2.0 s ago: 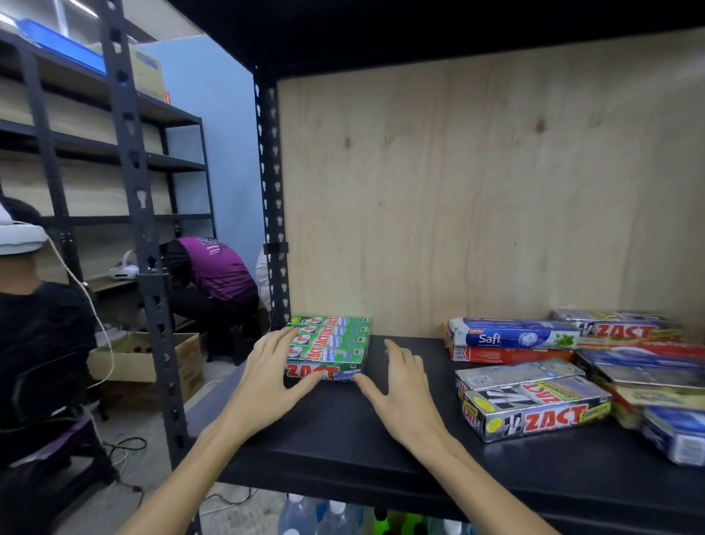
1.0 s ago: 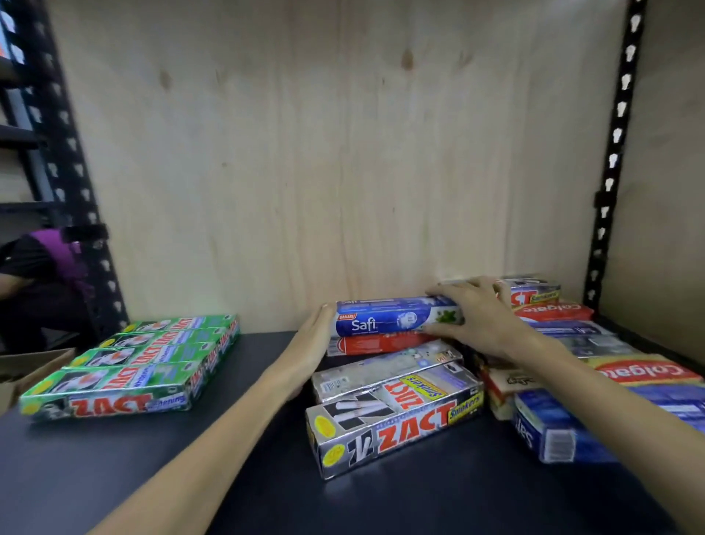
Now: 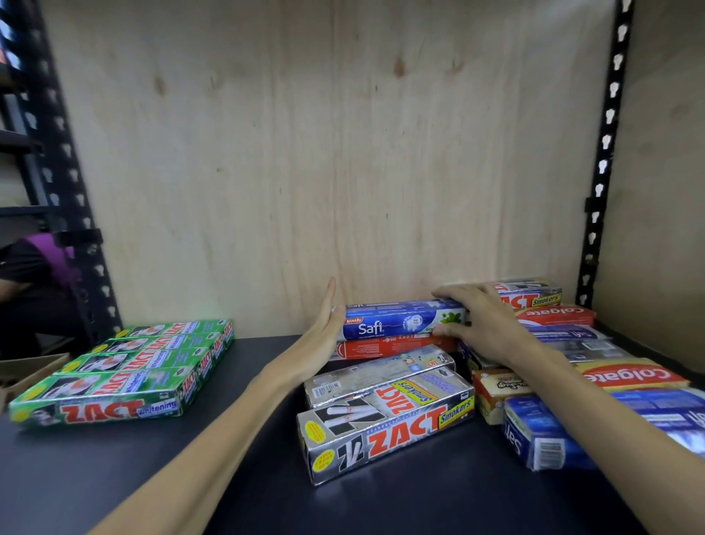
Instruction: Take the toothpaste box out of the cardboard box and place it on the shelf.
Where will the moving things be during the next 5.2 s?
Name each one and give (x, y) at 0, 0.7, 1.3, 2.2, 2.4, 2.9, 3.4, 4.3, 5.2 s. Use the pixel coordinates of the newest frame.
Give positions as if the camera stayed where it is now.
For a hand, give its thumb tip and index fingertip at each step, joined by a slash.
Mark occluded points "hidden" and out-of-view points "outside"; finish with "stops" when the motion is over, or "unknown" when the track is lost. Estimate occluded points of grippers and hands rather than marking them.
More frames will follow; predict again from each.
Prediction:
blue Safi toothpaste box: (403, 320) (341, 308) (302, 304) (273, 313) (280, 312) (287, 320) (287, 324) (295, 330) (281, 330)
left hand: (345, 302)/(330, 276) (287, 305)/(290, 313) (252, 293)/(239, 288) (251, 333)/(217, 314) (252, 327)/(224, 314) (251, 327)/(226, 312) (246, 322)/(228, 321) (281, 335)/(278, 318) (240, 333)/(219, 328)
right hand: (435, 325)/(435, 287) (378, 306)/(384, 277) (348, 302)/(354, 281) (309, 332)/(316, 306) (313, 328)/(324, 304) (313, 322)/(325, 299) (319, 328)/(338, 310) (331, 331)/(345, 302) (307, 338)/(324, 296)

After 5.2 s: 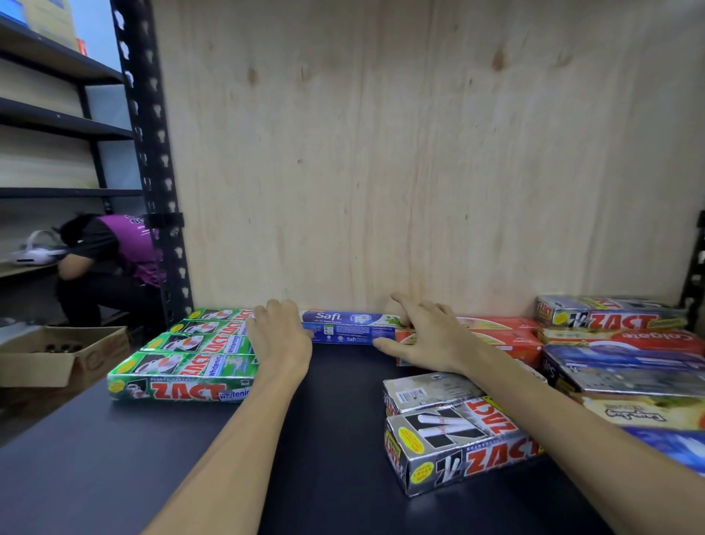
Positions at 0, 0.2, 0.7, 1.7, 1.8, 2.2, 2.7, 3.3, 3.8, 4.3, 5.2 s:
blue Safi toothpaste box: (672, 449) (672, 449) (672, 449) (672, 449) (672, 449) (672, 449) (635, 435) (603, 446) (618, 444) (635, 454) (586, 523)
left hand: (307, 326)/(287, 318) (305, 325)/(289, 317) (356, 318)/(344, 295) (441, 334)/(430, 318) (438, 334)/(427, 317) (546, 343)/(526, 326) outside/(657, 424) (633, 494)/(605, 454) (647, 483)/(617, 449) (686, 500)/(614, 423) unknown
right hand: (379, 337)/(393, 296) (379, 340)/(394, 293) (392, 310)/(398, 290) (573, 370)/(587, 318) (581, 366)/(593, 317) outside outside outside outside outside outside

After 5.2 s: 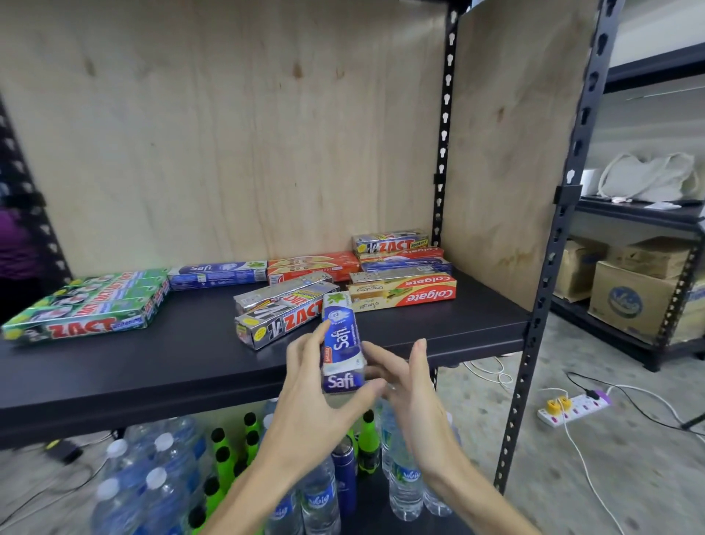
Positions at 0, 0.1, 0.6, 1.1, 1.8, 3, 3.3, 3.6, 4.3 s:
blue Safi toothpaste box: (342, 342) (322, 341) (312, 337) (226, 266) (215, 278) stops
blue Safi toothpaste box: (405, 264) (405, 264) (405, 264) (405, 264) (405, 264) (405, 264) (405, 264) (404, 260) (398, 241)
left hand: (380, 384)/(337, 316) (349, 375)/(316, 320) (270, 363)/(257, 325) (171, 275)/(168, 250) (176, 285)/(175, 270) (252, 270)/(242, 248) (324, 261)/(314, 246) (368, 262)/(362, 257) (365, 246)/(348, 230)
right hand: (416, 342)/(359, 344) (389, 344)/(340, 352) (339, 334)/(341, 297) (268, 268)/(266, 242) (255, 284)/(253, 267) (297, 265)/(307, 237) (382, 257)/(393, 232) (417, 265)/(433, 254) (426, 247)/(441, 229)

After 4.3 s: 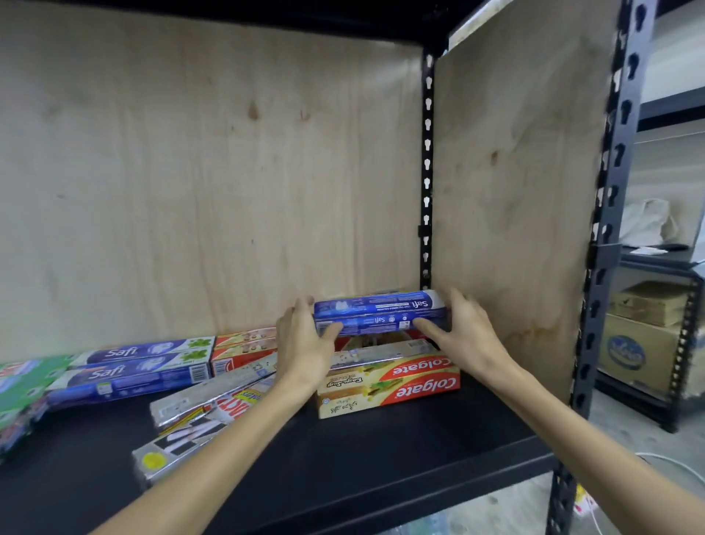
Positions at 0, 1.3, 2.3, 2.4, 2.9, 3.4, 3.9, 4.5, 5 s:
blue Safi toothpaste box: (380, 313) (104, 434) (49, 476) (15, 495) (7, 514) (9, 484) (131, 388) (128, 396) (122, 398)
left hand: (338, 321)/(315, 299) outside/(9, 436) (45, 505)/(64, 489) (21, 518)/(58, 511) outside outside (74, 403)/(74, 373) (63, 408)/(51, 371) (66, 421)/(47, 380)
right hand: (416, 320)/(433, 294) (204, 403)/(225, 366) (85, 503)/(125, 447) (78, 512)/(101, 471) (117, 458)/(92, 442) (75, 462)/(116, 384) (176, 386)/(204, 360) (163, 394)/(195, 348) (156, 390)/(190, 344)

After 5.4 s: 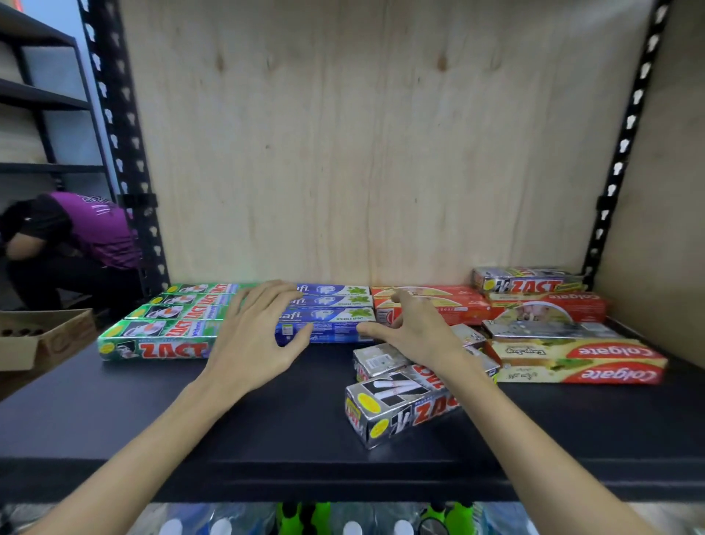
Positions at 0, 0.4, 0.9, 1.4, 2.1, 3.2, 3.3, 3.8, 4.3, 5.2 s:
silver ZACT toothpaste box: (528, 281) (528, 281) (533, 280) (549, 254) (552, 307) (549, 314) stops
blue Safi toothpaste box: hidden hidden hidden (554, 286) (554, 286) (533, 278) (537, 272) (547, 258) (574, 237) (310, 350)
left hand: (306, 327)/(300, 298) (384, 294)/(378, 276) (498, 283)/(478, 275) (517, 253)/(516, 252) (514, 287)/(501, 310) (505, 288)/(475, 273) (507, 286)/(476, 269) (526, 288)/(505, 258) (530, 252)/(529, 223) (273, 355)/(274, 344)
right hand: (357, 325)/(390, 300) (425, 270)/(431, 272) (552, 285)/(570, 267) (583, 260)/(607, 237) (592, 295)/(605, 283) (548, 270)/(579, 261) (547, 263)/(580, 241) (558, 259)/(568, 231) (600, 240)/(626, 208) (363, 334)/(372, 318)

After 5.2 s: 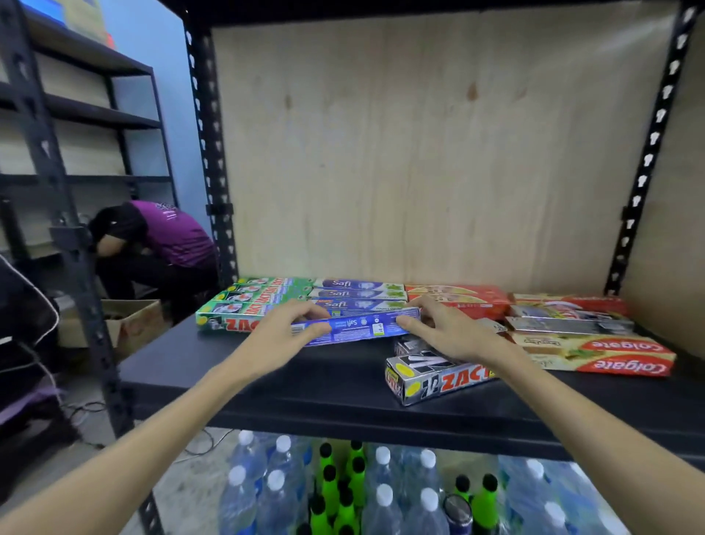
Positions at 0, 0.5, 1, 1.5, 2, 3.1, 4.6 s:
blue Safi toothpaste box: (357, 328) (357, 337) (359, 325) (348, 325) (285, 370) (347, 343) (359, 323)
left hand: (328, 330)/(329, 322) (326, 331)/(320, 319) (328, 313)/(322, 306) (321, 328)/(311, 303) (250, 365)/(224, 343) (308, 353)/(304, 326) (343, 319)/(331, 292)
right hand: (399, 318)/(406, 308) (402, 314)/(417, 326) (396, 321)/(406, 307) (390, 332)/(392, 304) (316, 388)/(338, 357) (379, 353)/(396, 293) (416, 316)/(440, 282)

